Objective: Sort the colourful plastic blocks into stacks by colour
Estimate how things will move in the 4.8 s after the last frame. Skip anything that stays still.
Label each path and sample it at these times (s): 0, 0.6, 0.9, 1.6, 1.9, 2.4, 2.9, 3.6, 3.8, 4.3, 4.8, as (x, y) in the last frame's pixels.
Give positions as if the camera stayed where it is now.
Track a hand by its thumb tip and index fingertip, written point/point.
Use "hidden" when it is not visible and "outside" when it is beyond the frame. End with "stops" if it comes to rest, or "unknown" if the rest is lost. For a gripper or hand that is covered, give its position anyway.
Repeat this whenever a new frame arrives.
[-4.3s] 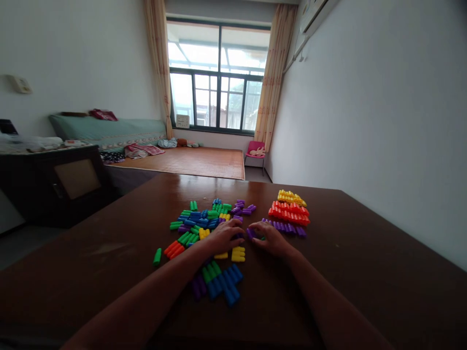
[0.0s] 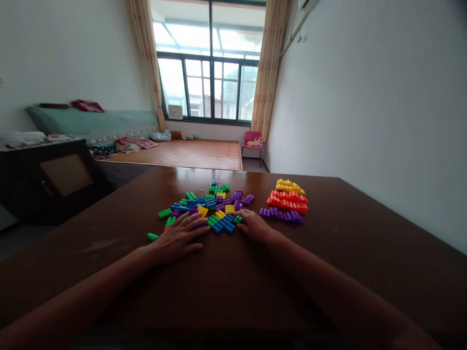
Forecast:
purple block: (249, 199) (249, 199) (249, 199) (249, 199) (250, 199) (295, 203) (298, 208) (300, 214) hidden hidden hidden
purple block: hidden hidden hidden (241, 201) (241, 201) (244, 202) (267, 209) (271, 211) (274, 210) stops
purple block: hidden hidden hidden hidden hidden hidden hidden hidden (234, 206) (235, 210) (273, 201)
left hand: (201, 247)/(213, 230) (208, 204)/(209, 194) (254, 205)/(251, 200) (235, 202)/(240, 198) (237, 199)/(242, 196) (243, 204)/(245, 200) (261, 215)/(265, 206) (259, 218)/(264, 206) (262, 217)/(266, 208) (237, 211)/(240, 208) (274, 198)/(271, 195)
right hand: (240, 227)/(234, 217) (255, 227)/(249, 228) (268, 216)/(264, 215) (257, 197)/(252, 193) (250, 201)/(248, 197) (289, 207)/(290, 201) (293, 214)/(290, 207) (297, 210)/(297, 208) (295, 211)/(295, 210) (297, 201)/(295, 201) (278, 211)/(275, 194)

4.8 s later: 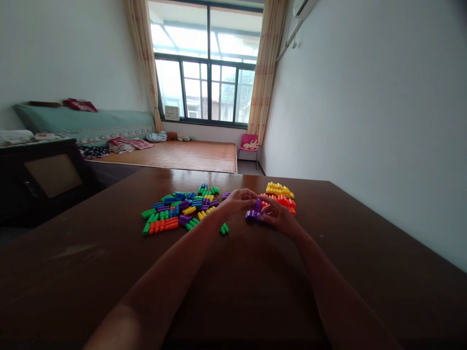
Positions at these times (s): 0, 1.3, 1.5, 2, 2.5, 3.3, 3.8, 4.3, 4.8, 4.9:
purple block: (258, 205) (298, 226) (298, 226) (298, 226) (298, 226) (298, 226) (298, 226) (298, 226) hidden hidden
purple block: hidden hidden hidden (225, 208) (230, 214) (268, 232) (264, 227) stops
purple block: hidden hidden hidden hidden hidden hidden hidden hidden (246, 202) (257, 207)
left hand: (258, 202)/(256, 199) (230, 198)/(232, 196) (224, 210)/(225, 204) (226, 209)/(230, 200) (226, 221)/(235, 217) (265, 242)/(272, 230) (257, 219)/(255, 220) (233, 206)/(235, 199) (245, 211)/(247, 204) (256, 213)/(255, 203)
right hand: (262, 215)/(261, 198) (298, 206)/(298, 205) (290, 206)/(289, 204) (272, 210)/(270, 208) (243, 233)/(237, 229) (276, 239)/(274, 230) (273, 226)/(279, 226) (287, 200)/(291, 206) (270, 208)/(269, 207) (266, 214)/(263, 204)

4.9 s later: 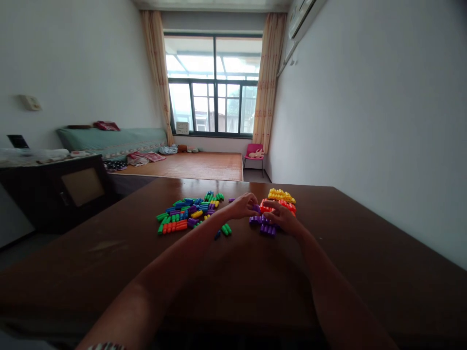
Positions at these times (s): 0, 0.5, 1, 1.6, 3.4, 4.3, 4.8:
green two-peg block: (226, 229) (226, 229) (226, 229) (226, 229) (226, 229) (226, 229) (238, 245)
purple block: (258, 209) (287, 234) (284, 235) (282, 234) hidden hidden hidden
purple block: (232, 199) (232, 199) (237, 201) (274, 229) hidden hidden hidden
blue three-peg block: (205, 232) (205, 232) (205, 232) (205, 232) (205, 232) (214, 235) (220, 237)
pair of blue blocks: (215, 228) (215, 228) (215, 228) (215, 228) (215, 228) (218, 228) (229, 235)
left hand: (257, 215)/(256, 206) (237, 202)/(241, 198) (237, 206)/(237, 206) (269, 227)/(276, 228) unknown
right hand: (265, 215)/(263, 206) (289, 240)/(287, 230) (287, 243)/(285, 232) (287, 242)/(282, 231) (271, 218)/(277, 222) (257, 225)/(260, 227) (246, 253)/(241, 236)

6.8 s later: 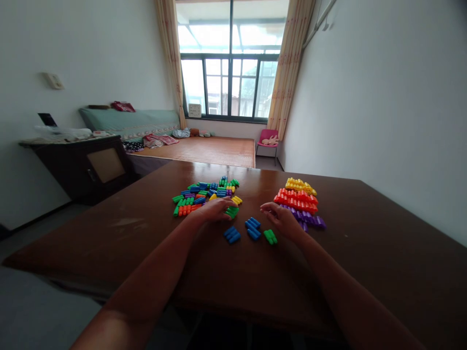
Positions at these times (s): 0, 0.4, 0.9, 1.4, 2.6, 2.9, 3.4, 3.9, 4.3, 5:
green two-peg block: (271, 236) (273, 235) (312, 188) (334, 204) stops
blue three-peg block: hidden hidden hidden hidden (237, 192) (269, 198) (338, 216) stops
left hand: (231, 220)/(240, 209) (244, 221)/(251, 217) (246, 219)/(250, 219) (239, 212)/(245, 213) (236, 195)/(237, 191) (264, 204)/(265, 197) (211, 183)/(211, 181) (185, 185)/(186, 182) (184, 191)/(182, 188) (198, 209)/(193, 207)
right hand: (263, 214)/(260, 211) (278, 248)/(265, 233) (304, 196)/(305, 192) (333, 208)/(337, 209) (315, 188)/(313, 184) (269, 201)/(265, 193) (337, 214)/(345, 217) (336, 204)/(334, 205) (344, 200)/(339, 200) (342, 200)/(337, 200)

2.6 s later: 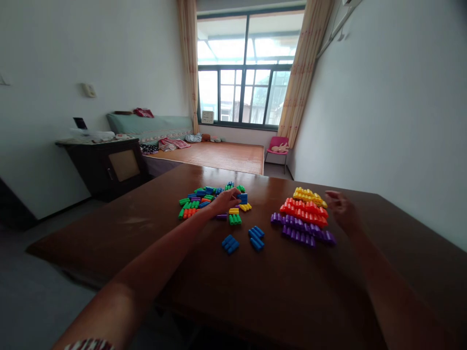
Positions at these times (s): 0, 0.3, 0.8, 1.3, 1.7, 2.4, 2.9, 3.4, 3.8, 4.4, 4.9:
blue three-peg block: (242, 198) (273, 207) (352, 232) stops
green block: hidden hidden hidden hidden hidden (199, 207) (232, 199) (294, 192) (363, 215) (354, 217) (354, 217)
green block: hidden hidden hidden hidden hidden hidden hidden hidden hidden (203, 199) (221, 194)
left hand: (241, 202)/(242, 197) (269, 213)/(270, 206) (216, 188)/(217, 185) (192, 188)/(193, 185) (191, 193)/(189, 191) (202, 213)/(198, 210) (240, 203)/(235, 202) (244, 195)/(243, 195) (198, 187)/(195, 188) (206, 201)/(204, 200) (221, 201)/(220, 194)
right hand: (325, 199)/(323, 196) (274, 210)/(270, 201) (351, 230)/(359, 234) (350, 218)/(347, 219) (359, 215)/(353, 215) (356, 214)/(350, 214) (270, 207)/(267, 198) (297, 198)/(297, 196) (363, 213)/(365, 213) (361, 214)/(358, 214) (302, 198)/(300, 197)

